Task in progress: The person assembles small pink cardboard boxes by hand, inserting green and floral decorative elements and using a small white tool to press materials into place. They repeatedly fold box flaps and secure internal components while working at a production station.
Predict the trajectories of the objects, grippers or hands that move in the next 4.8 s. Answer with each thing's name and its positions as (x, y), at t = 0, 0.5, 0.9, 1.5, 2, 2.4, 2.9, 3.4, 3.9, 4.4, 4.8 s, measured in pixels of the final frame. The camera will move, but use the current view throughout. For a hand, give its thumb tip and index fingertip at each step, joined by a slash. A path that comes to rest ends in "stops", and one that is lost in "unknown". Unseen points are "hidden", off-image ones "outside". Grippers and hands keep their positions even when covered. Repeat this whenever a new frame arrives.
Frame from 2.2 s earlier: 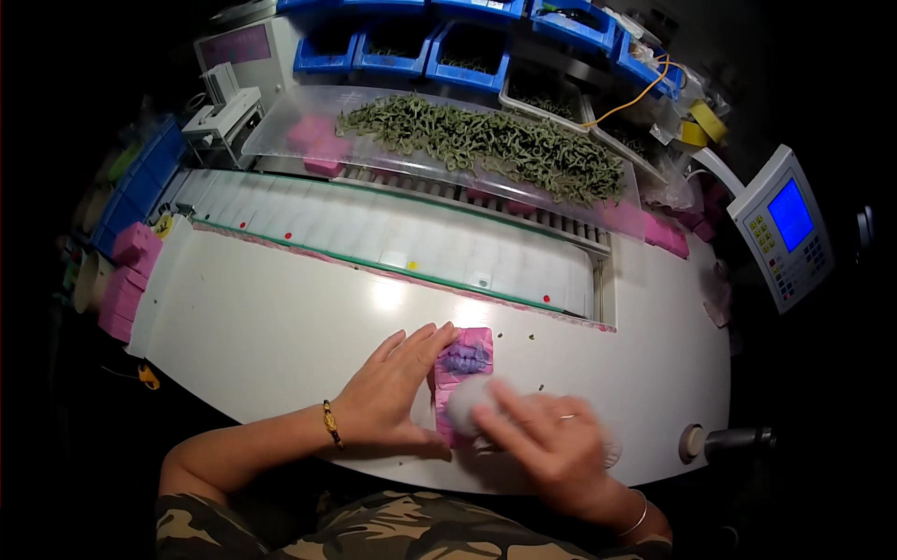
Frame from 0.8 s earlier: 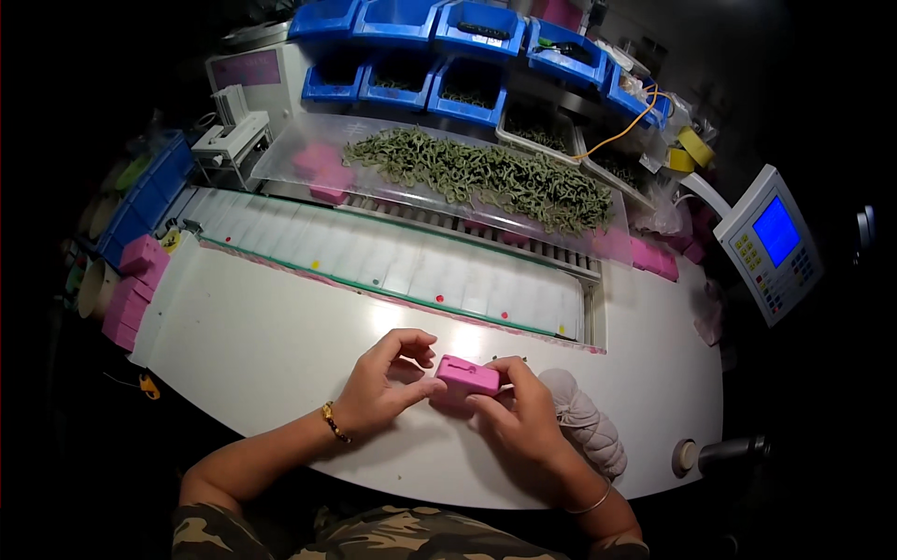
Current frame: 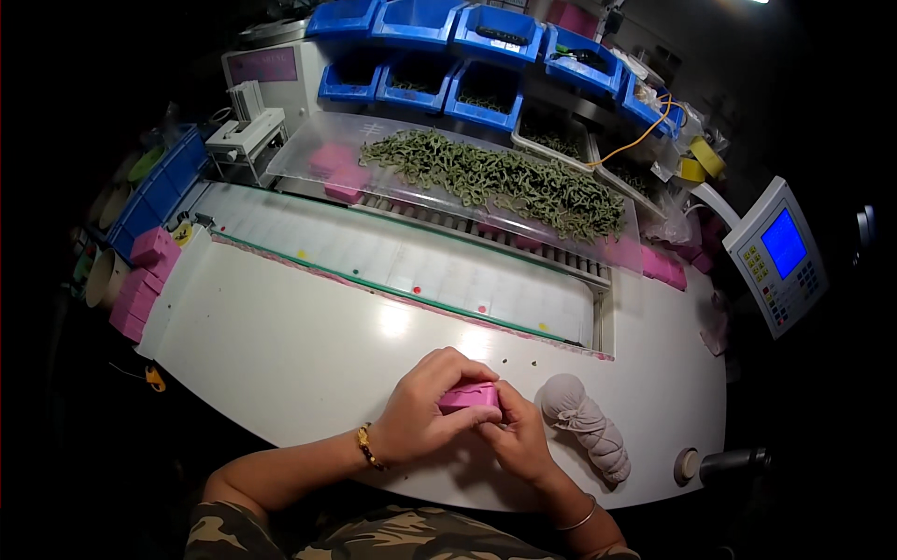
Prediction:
pink mold with purple cavity: (469, 400) (493, 391) (492, 395) (342, 233) (370, 196) stops
pink mold with blue and yellow cavity: (674, 274) (674, 274) (674, 274) (674, 274) (674, 274) (676, 270) (681, 285) (644, 352) (474, 405) (473, 414) (466, 412)
left hand: (490, 409)/(487, 378) (473, 404)/(473, 370) (472, 406)/(466, 358) (360, 258)/(335, 234) (428, 290)/(415, 290) (458, 344)/(439, 355) (458, 343)/(440, 355) (479, 350)/(467, 357) (465, 420)/(482, 393) (462, 408)/(479, 390) (447, 377)/(455, 381)
right hand: (468, 422)/(472, 389) (485, 417)/(505, 364) (504, 387)/(497, 366) (580, 351)/(576, 329) (652, 324)/(672, 315) (671, 288)/(682, 266) (667, 294)/(670, 291) (621, 376)/(641, 333) (493, 426)/(492, 402) (480, 437)/(475, 425) (469, 449)/(476, 439)

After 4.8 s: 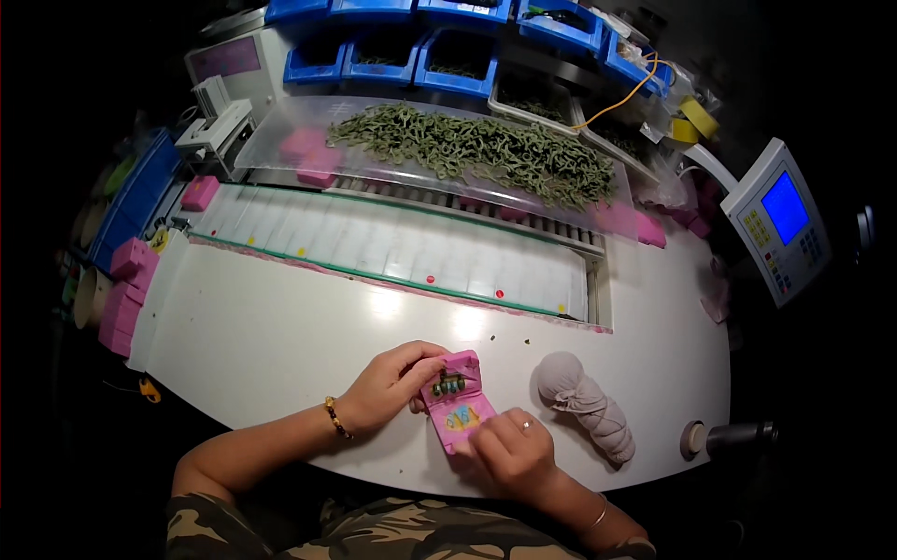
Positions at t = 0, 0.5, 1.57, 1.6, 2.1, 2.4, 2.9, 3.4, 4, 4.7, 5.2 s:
pink mold with blue and yellow cavity: (457, 400) (451, 415) (455, 434) stops
small green branched wax casting: (448, 385) (441, 397) (496, 327) (492, 329) (473, 338) (478, 355) (479, 343) (498, 321) (507, 307) hidden hidden
left hand: (436, 363)/(446, 366) (439, 368)/(452, 376) (480, 372)/(481, 345) (480, 360)/(483, 335) (486, 344)/(482, 334) (483, 349)/(489, 339) (482, 350)/(497, 327) (480, 351)/(473, 286) (475, 333)/(465, 292) (471, 354)/(470, 323) (474, 397)/(467, 365)
right hand: (465, 438)/(471, 428) (469, 405)/(454, 374) (525, 318)/(515, 313) (519, 322)/(510, 316) (497, 343)/(502, 335) (509, 339)/(507, 362) (499, 340)/(494, 347) (513, 332)/(515, 335) (521, 325)/(530, 322) (644, 158)/(646, 160) (604, 303)/(600, 288)

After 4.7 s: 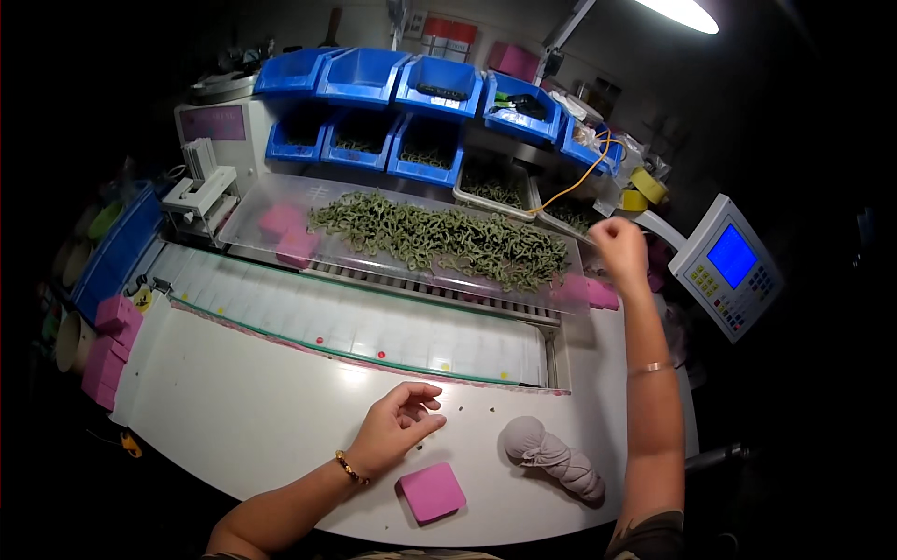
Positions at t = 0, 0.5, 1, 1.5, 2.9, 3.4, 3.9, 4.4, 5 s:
white wrapped cloth powder pouch: (552, 458) (552, 458) (552, 458) (552, 458) (462, 478) (459, 439) (498, 440) (536, 450) (536, 450)
pink mold with blue and yellow cavity: (432, 491) (432, 491) (429, 454) (421, 448) (420, 442) (419, 447) (417, 445) (425, 445) (429, 444)
left hand: (440, 422)/(436, 394) (446, 458)/(437, 431) (438, 465)/(422, 444) (411, 416)/(405, 410) (418, 489)/(414, 402) (419, 497)/(397, 385) (418, 495)/(395, 384) (414, 448)/(406, 424) (413, 447)/(404, 433)
right hand: (592, 232)/(594, 233) (557, 369)/(553, 356) (439, 510)/(442, 467) (447, 497)/(444, 489) (455, 492)/(420, 473) (446, 456)/(413, 432) (498, 461)/(472, 426) (448, 453)/(448, 427) (447, 452)/(446, 425)

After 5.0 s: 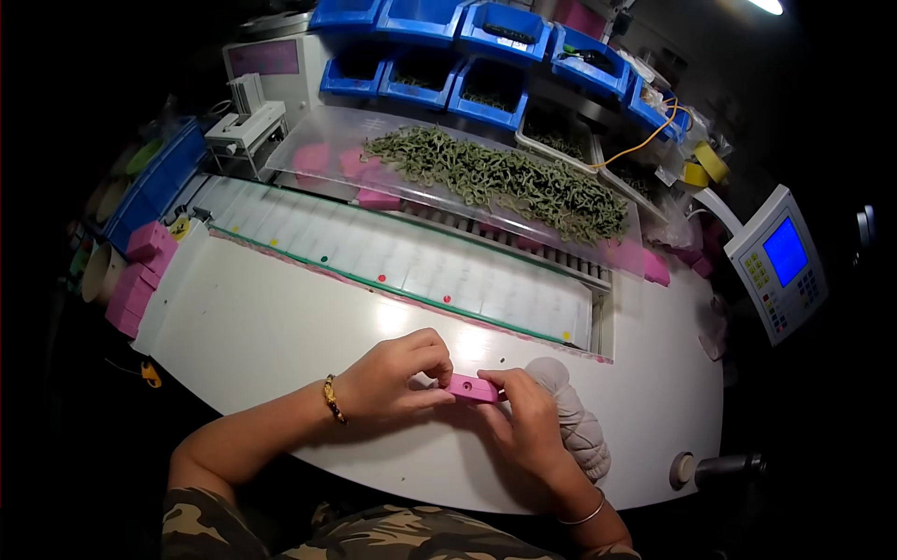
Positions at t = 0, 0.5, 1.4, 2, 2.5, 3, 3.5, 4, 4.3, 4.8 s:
pink mold with blue and yellow cavity: (471, 389) (457, 382) (292, 209) (350, 172) stops
pink mold with yellow cavity: hidden hidden hidden hidden (632, 261) (625, 255) (627, 275) (596, 335) (599, 335) (602, 354)
pink mold with red mark: hidden hidden hidden hidden (655, 268) (649, 267) (655, 290) (618, 356) (618, 351) (619, 378)
left hand: (447, 395)/(441, 379) (450, 402)/(434, 360) (370, 228)/(349, 200) (438, 228)/(421, 206) (494, 385)/(500, 341) (488, 386)/(498, 349) (480, 383)/(490, 346) (517, 382)/(529, 346) (530, 386)/(541, 355) (504, 370)/(512, 342)
right hand: (481, 406)/(485, 376) (474, 393)/(485, 374) (626, 366)/(635, 344) (637, 310)/(662, 300) (635, 263)/(654, 249) (619, 255)/(630, 246) (622, 277)/(631, 269) (595, 365)/(615, 330) (592, 371)/(615, 321) (596, 387)/(614, 336)

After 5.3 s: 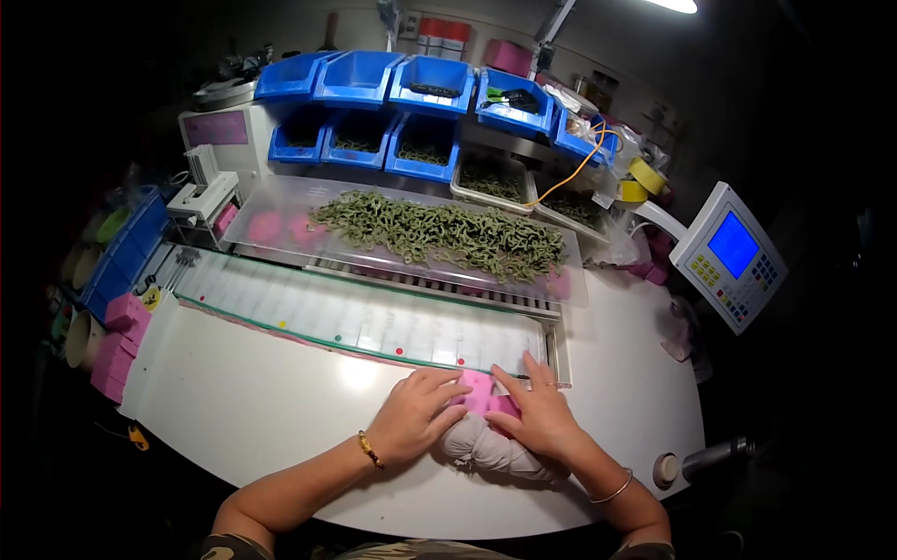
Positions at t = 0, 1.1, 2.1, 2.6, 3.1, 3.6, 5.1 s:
white wrapped cloth powder pouch: (498, 449) (478, 458) stops
pink mold with yellow cavity: (475, 389) (471, 395) (442, 403) (449, 398) (458, 405) (410, 419) (425, 449)
pink mold with red mark: (455, 398) (437, 393) (382, 397) stops
pink mold with red mark: (503, 406) hidden hidden hidden hidden hidden (422, 386)
small green ring-shaped wax casting: hidden hidden hidden (463, 402) (436, 406) (411, 409) (456, 395)
left hand: (459, 412)/(466, 393) (436, 384)/(425, 386) (456, 444)/(459, 360) (446, 433)/(450, 353) (453, 430)/(440, 384) (406, 368)/(430, 383) (443, 409)/(448, 415)
right hand: (488, 421)/(496, 369) (463, 427)/(473, 373) (426, 433)/(450, 379) (466, 419)/(469, 368) (479, 393)/(468, 370) (409, 444)/(430, 369) (458, 424)/(461, 419)

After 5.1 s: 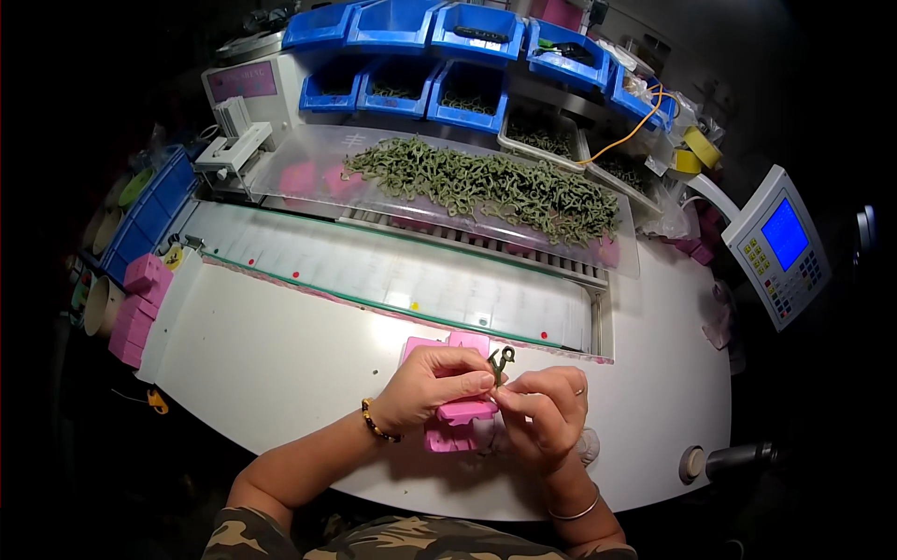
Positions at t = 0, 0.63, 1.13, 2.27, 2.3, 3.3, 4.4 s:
white wrapped cloth powder pouch: (516, 438) (516, 438) (516, 438) (516, 438) (516, 438) (516, 438) (499, 395)
pink mold with yellow cavity: (461, 421) (447, 404) (456, 414) (340, 191) (342, 192) (456, 344) (462, 364)
left hand: (484, 379)/(489, 386) (478, 371)/(479, 363) (480, 380)/(473, 382) (361, 156)/(356, 160) (365, 156)/(363, 159) (448, 291)/(470, 322) (451, 316)/(464, 324)
right hand: (499, 396)/(504, 392) (502, 400)/(509, 387) (515, 372)/(511, 349) (494, 383)/(491, 362) (493, 384)/(492, 363) (462, 404)/(443, 372) (521, 433)/(496, 405)

